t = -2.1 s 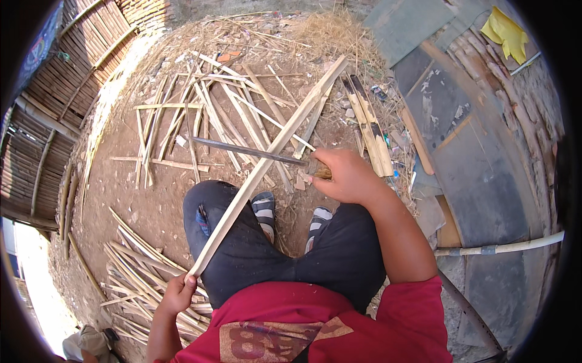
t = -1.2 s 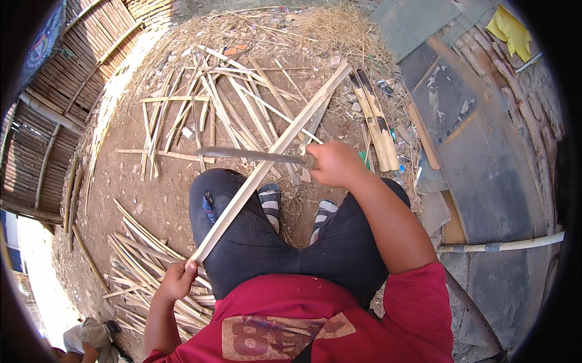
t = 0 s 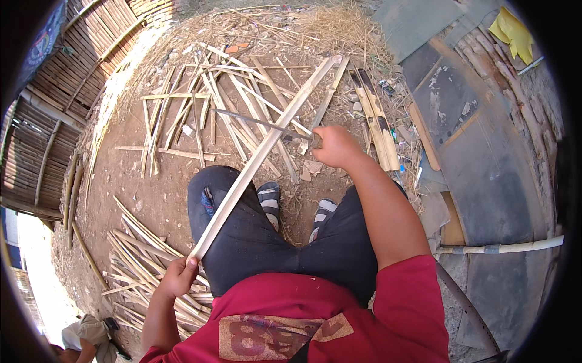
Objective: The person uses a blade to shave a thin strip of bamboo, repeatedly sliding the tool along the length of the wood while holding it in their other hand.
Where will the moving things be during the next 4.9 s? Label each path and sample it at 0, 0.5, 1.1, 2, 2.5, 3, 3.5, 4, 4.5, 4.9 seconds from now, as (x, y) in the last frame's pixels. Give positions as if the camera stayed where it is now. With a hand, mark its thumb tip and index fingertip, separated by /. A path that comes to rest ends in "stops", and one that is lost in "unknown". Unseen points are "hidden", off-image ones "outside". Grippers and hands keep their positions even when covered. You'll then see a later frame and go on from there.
long pale bamboo strip: (261, 154) (250, 145) (260, 148) (268, 146) (270, 150) (272, 159) (278, 155) (277, 150) (279, 146) (276, 144)
machete with wooden handle: (276, 128) (266, 123) (276, 125) (322, 71) (281, 112) (276, 152) (346, 79) (350, 81) (326, 96) (286, 137)
left hand: (194, 258)/(195, 275) (193, 261)/(197, 278) (194, 259)/(196, 272) (192, 259)/(192, 265) stops
right hand: (313, 155)/(313, 145) (310, 149)/(310, 134) (324, 145)/(324, 134) (354, 106)/(356, 95) (331, 137)/(326, 120) (333, 155)/(325, 139) (360, 132)/(361, 119) (352, 127)/(358, 122) (352, 141)/(354, 125) (329, 166)/(329, 146)

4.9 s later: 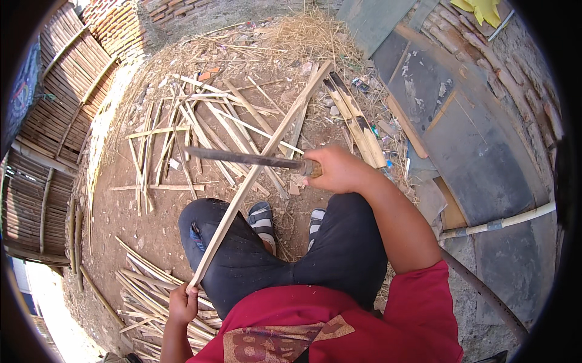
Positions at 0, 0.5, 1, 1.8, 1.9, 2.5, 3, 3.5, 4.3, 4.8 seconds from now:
long pale bamboo strip: (259, 166) (240, 156) (248, 120) (250, 167) (248, 165) (244, 167) (238, 162) (244, 164) (245, 162) (240, 161)
machete with wooden handle: (262, 161) (244, 187) (238, 128) (255, 132) (243, 140) (262, 137) (238, 144) (231, 186) (235, 156) (231, 170)
left hand: (197, 287)/(194, 295) (194, 286)/(197, 297) (211, 248)/(207, 249) (204, 270)/(205, 283) (202, 271)/(205, 284) (204, 269)/(200, 279) (197, 270)/(203, 284) (198, 274)/(202, 285) (195, 276)/(201, 287) (192, 271)/(200, 289)
right hand: (308, 182)/(306, 162) (295, 190)/(291, 172) (285, 142)/(287, 126) (294, 161)/(287, 146) (288, 162)/(283, 144) (297, 155)/(292, 141) (285, 160)/(279, 147) (280, 175)/(270, 161) (289, 161)/(284, 148) (282, 172)/(272, 155)

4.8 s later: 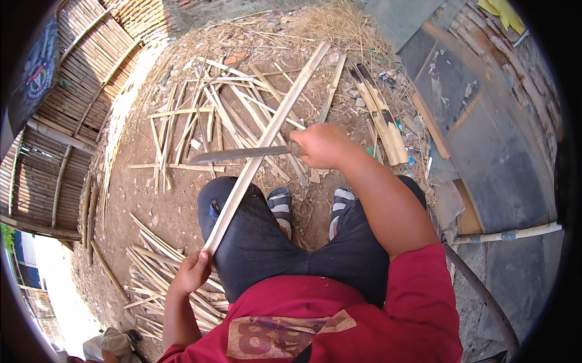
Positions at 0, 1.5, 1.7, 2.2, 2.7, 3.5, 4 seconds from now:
long pale bamboo strip: (265, 143) (265, 150) (261, 147) (270, 150) (268, 147) (267, 151) (281, 156)
machete with wooden handle: (255, 152) (303, 87) (250, 153) (252, 186) (250, 180) (255, 140) (265, 146)
left hand: (205, 250)/(211, 269) (204, 251)/(216, 271) (202, 254)/(215, 274) (206, 256)/(213, 270) (208, 260)/(210, 268) (210, 262)/(204, 267) (212, 263)/(202, 265)
right hand: (306, 157)/(297, 140) (327, 123)/(330, 112) (297, 157)/(292, 142) (299, 164)/(295, 151) (298, 164)/(290, 151) (308, 149)/(304, 135) (318, 151)/(314, 132)

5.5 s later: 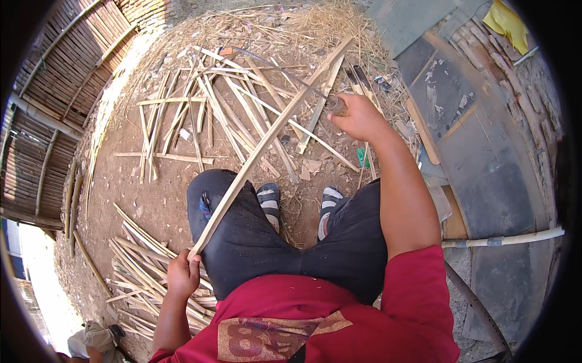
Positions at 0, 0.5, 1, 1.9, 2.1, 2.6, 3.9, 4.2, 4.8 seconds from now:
long pale bamboo strip: (267, 141) (270, 143) (266, 138) (275, 142) (277, 139) (269, 145) (247, 136) stops
machete with wooden handle: (302, 83) (303, 79) (273, 104) (336, 79) (361, 63) (305, 89) (272, 108) (237, 156) (264, 105)
left hand: (199, 255)/(192, 260) (201, 259)/(191, 257) (200, 256)/(193, 260) (202, 259)/(192, 257) (203, 258)/(193, 258) (198, 257)/(191, 260) (189, 253)/(197, 271) stops
right hand: (327, 123)/(329, 109) (327, 125)/(331, 110) (313, 142)/(316, 121) (362, 118)/(366, 104) (363, 113)/(366, 100) (342, 128)/(345, 117) (309, 144)/(302, 128) (298, 155)/(288, 133) (297, 140)/(304, 125)

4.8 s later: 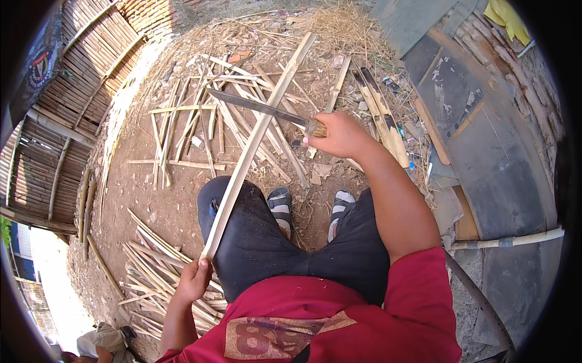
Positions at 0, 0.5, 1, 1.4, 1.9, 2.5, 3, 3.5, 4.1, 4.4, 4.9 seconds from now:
long pale bamboo strip: (256, 139) (261, 136) (265, 141) (268, 140) (260, 143) (267, 153) (264, 159) (279, 163) (274, 159) stops
machete with wooden handle: (274, 112) (248, 158) (266, 132) (297, 102) (260, 139) (281, 120) (287, 116) (256, 198) (279, 128) (276, 154) (295, 118)
left hand: (204, 258)/(208, 275) (215, 255)/(212, 267) (216, 253)/(210, 262) (211, 247)/(211, 257) (222, 258)/(203, 256) (220, 263)/(215, 258) (216, 269)/(215, 262) (214, 272)/(212, 264) (213, 270)/(210, 257) stops
right hand: (307, 146)/(313, 130) (301, 164)/(295, 145) (308, 154)/(307, 143) (321, 138)/(319, 124) (305, 153)/(301, 141) (308, 151)/(307, 137) (310, 151)/(309, 139) (309, 174)/(305, 161) (312, 155)/(311, 141) (317, 163)/(316, 147) (325, 151)/(322, 139)

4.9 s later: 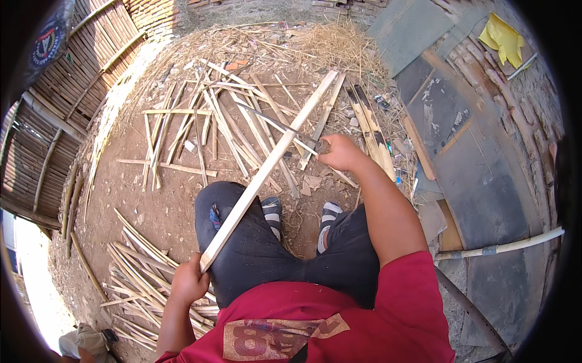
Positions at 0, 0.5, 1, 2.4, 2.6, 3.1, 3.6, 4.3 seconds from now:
long pale bamboo strip: (268, 166) (258, 161) (266, 160) (261, 162) stops
machete with wooden handle: (290, 129) (262, 139) (264, 155) (264, 148) (238, 180) (254, 177) (250, 178) (258, 141)
right hand: (316, 161)/(313, 150) (303, 163)/(303, 150) (316, 151)/(317, 135) (299, 177)/(293, 162) (290, 184)/(285, 168) (296, 185)/(290, 173) (287, 180)/(286, 167) (300, 165)/(298, 149)

